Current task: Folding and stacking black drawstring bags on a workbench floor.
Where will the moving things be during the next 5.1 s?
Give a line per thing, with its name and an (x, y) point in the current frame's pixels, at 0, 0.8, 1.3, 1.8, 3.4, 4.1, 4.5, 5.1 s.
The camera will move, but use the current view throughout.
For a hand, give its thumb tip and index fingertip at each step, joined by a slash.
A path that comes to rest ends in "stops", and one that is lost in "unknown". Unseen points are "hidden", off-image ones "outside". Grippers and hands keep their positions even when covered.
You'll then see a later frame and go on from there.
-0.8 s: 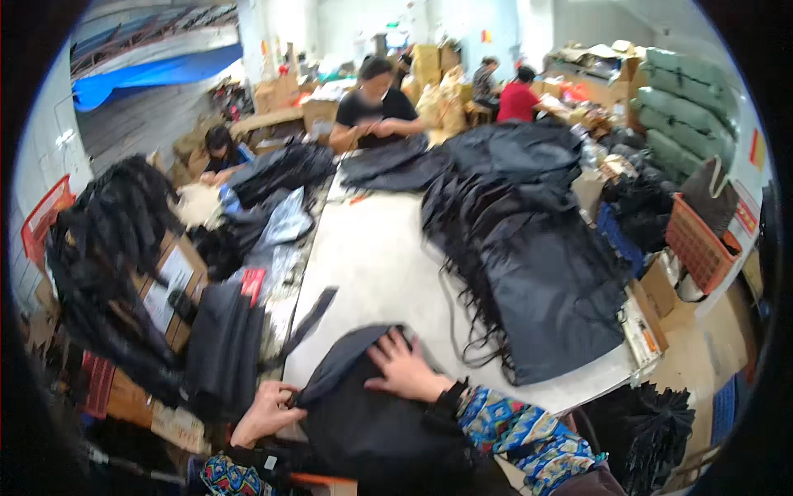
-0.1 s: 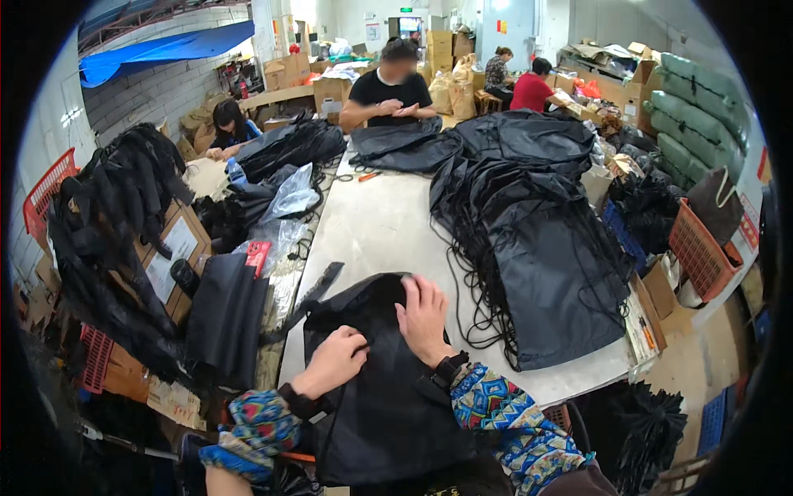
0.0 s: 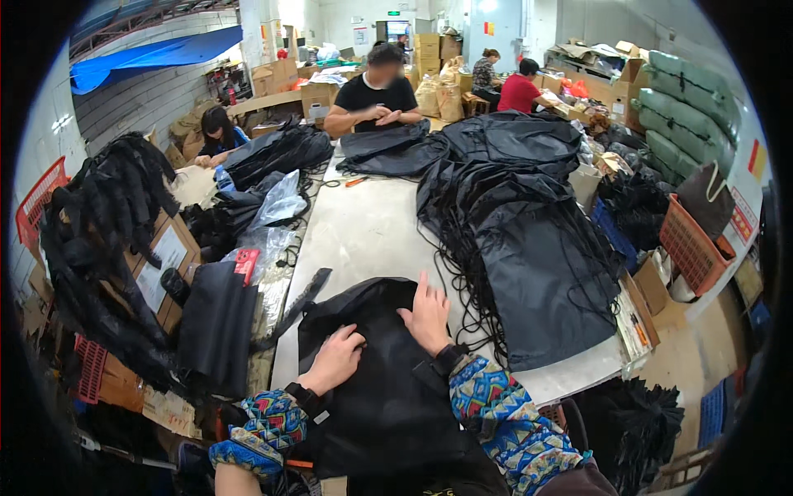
black drawstring bag: (378, 384) (378, 353) (375, 350) (384, 357) (379, 382) (374, 388) (378, 387) (371, 368)
left hand: (359, 350)/(360, 341) (361, 303)/(362, 294) (359, 373)/(351, 368) (371, 392)/(365, 362) (366, 377)/(387, 364) (367, 399)/(384, 376) (320, 442)/(344, 430) (321, 376)/(302, 359)
right hand: (404, 306)/(420, 275) (394, 353)/(392, 347) (395, 347)/(403, 335) (428, 346)/(439, 345) (438, 388)/(413, 373) (437, 412)/(413, 395) (445, 403)/(422, 387) (434, 344)/(435, 350)

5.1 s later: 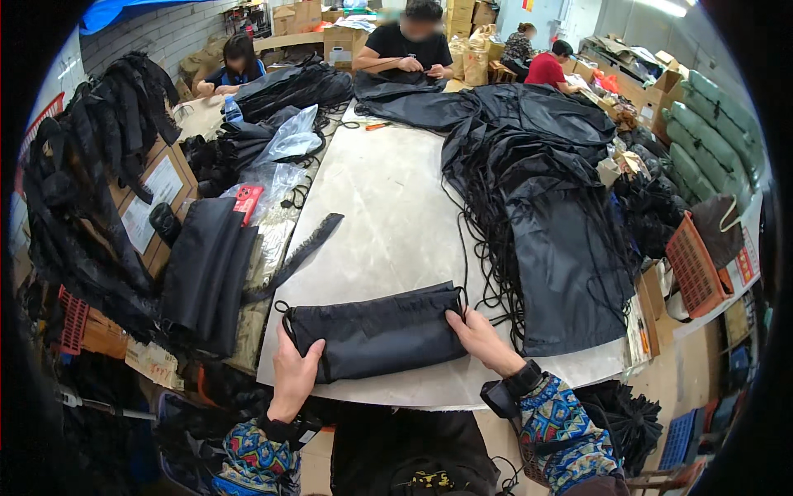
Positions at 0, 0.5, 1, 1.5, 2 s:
black drawstring bag: (375, 335) (380, 331) (377, 328) (214, 246) (194, 271)
left hand: (320, 341)/(299, 319) (387, 351)/(373, 317) (359, 317)/(346, 300) (194, 247)/(190, 237) (177, 271)/(162, 261)
right hand: (446, 315)/(445, 321) (449, 307)/(459, 296) (406, 340)/(405, 311) (449, 317)/(449, 300) (442, 320)/(441, 306)

